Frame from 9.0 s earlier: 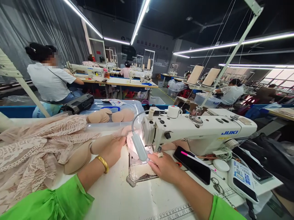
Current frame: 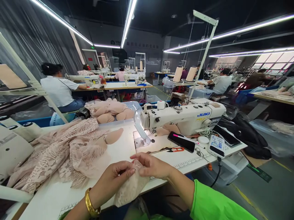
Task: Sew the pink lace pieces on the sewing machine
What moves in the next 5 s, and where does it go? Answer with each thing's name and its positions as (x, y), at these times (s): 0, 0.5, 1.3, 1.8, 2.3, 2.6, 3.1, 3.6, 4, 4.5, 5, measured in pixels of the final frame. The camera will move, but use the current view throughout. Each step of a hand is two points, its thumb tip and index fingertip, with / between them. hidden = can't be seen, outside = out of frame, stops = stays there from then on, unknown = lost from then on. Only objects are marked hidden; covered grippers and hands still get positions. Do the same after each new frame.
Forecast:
sheer pink lace piece: (131, 185) (143, 176) (132, 170) (138, 161) (143, 163) (142, 178) (132, 147) (131, 146) (131, 147) (135, 147) (138, 147)
beige foam bra cup: hidden hidden hidden (106, 140) (130, 161) (133, 174) (132, 149) hidden hidden hidden hidden
left hand: (137, 168)/(132, 179) (142, 169)/(141, 165) (132, 150)/(131, 158) (115, 135)/(115, 137) (133, 158)/(132, 160) (141, 172)/(146, 155) (134, 162)/(136, 164) (139, 149)/(139, 154) (142, 148)/(143, 151) (141, 144)/(144, 145) (139, 144)/(142, 146)
right hand: (138, 172)/(137, 164) (142, 155)/(140, 159) (145, 145)/(144, 152) (142, 144)/(143, 149) (144, 148)/(143, 152) (143, 162)/(140, 164) (145, 148)/(144, 152) (151, 147)/(147, 150) (152, 147)/(147, 149) (152, 146)/(150, 148) (154, 147)/(151, 149)

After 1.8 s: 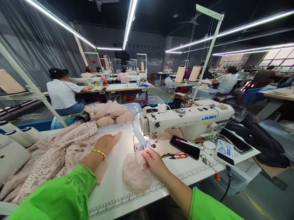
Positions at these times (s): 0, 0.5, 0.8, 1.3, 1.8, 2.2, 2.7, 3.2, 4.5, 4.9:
sheer pink lace piece: (137, 172) (142, 175) (141, 194) (131, 154) (130, 153) (130, 154) (135, 154) (138, 154) (127, 168) (132, 178)
beige foam bra cup: (104, 147) (127, 172) (130, 189) (131, 157) hidden hidden hidden hidden (127, 170) (132, 177)
left hand: (114, 140)/(114, 143) (131, 168)/(130, 171) (139, 186)/(145, 165) (133, 172)/(134, 174) (139, 156)/(139, 161) (142, 155)/(144, 158) (141, 150)/(144, 152) (139, 150)/(143, 153) (127, 168)/(128, 163) (127, 178)/(128, 159)
right hand: (142, 152)/(143, 157) (143, 158)/(143, 161) (142, 175)/(138, 177) (145, 155)/(144, 160) (152, 154)/(147, 157) (153, 154)/(148, 156) (153, 153)/(151, 155) (155, 154)/(152, 156) (134, 180)/(133, 171) (147, 160)/(139, 157)

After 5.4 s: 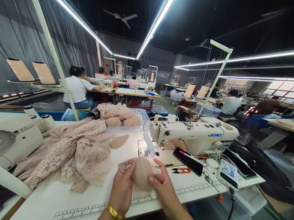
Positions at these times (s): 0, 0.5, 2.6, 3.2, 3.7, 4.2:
sheer pink lace piece: (140, 173) (144, 172) (158, 174) (153, 169) (153, 167) (152, 159)
beige foam bra cup: (143, 174) (146, 171) (154, 165) (151, 161) (151, 160) (150, 156)
left hand: (136, 161)/(135, 159) (142, 159)/(143, 157) (145, 175)/(147, 177) (144, 167)/(143, 166) (141, 164)/(144, 165) unknown
right hand: (151, 176)/(154, 159) (150, 173)/(156, 159) (159, 158)/(152, 158) (159, 158)/(152, 159) (160, 159)/(159, 164) (160, 152)/(156, 153)

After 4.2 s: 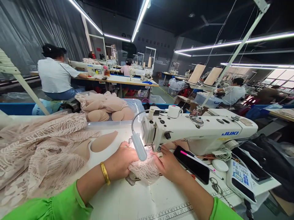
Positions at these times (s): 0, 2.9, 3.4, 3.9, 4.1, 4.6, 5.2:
sheer pink lace piece: (145, 166) (143, 163) (142, 162) (141, 163) (141, 163) (139, 160) (135, 154)
beige foam bra cup: (142, 161) (141, 159) (141, 158) (139, 159) (139, 160) (137, 157) (134, 151)
right hand: (155, 156)/(151, 158) (152, 158)/(150, 157) (152, 159)/(150, 157) (153, 159)/(151, 159) (152, 162)/(150, 161) (150, 172)/(146, 176) (151, 163)/(147, 165)

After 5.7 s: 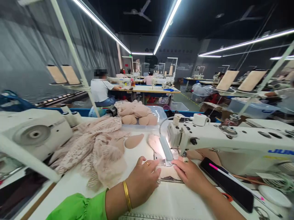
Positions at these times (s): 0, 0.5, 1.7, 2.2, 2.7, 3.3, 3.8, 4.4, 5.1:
sheer pink lace piece: (110, 164) (128, 192) (162, 191) (146, 206) (154, 209) (151, 215) (157, 219) (146, 161) (146, 157)
left hand: (155, 180)/(158, 169) (128, 185)/(126, 167) unknown
right hand: (175, 165)/(170, 166) (166, 177)/(163, 179) (158, 172)/(158, 175) (157, 168)/(158, 176) (160, 164)/(159, 171) (161, 169)/(159, 174) (160, 179)/(161, 181) (164, 170)/(159, 174) (174, 172)/(166, 174)

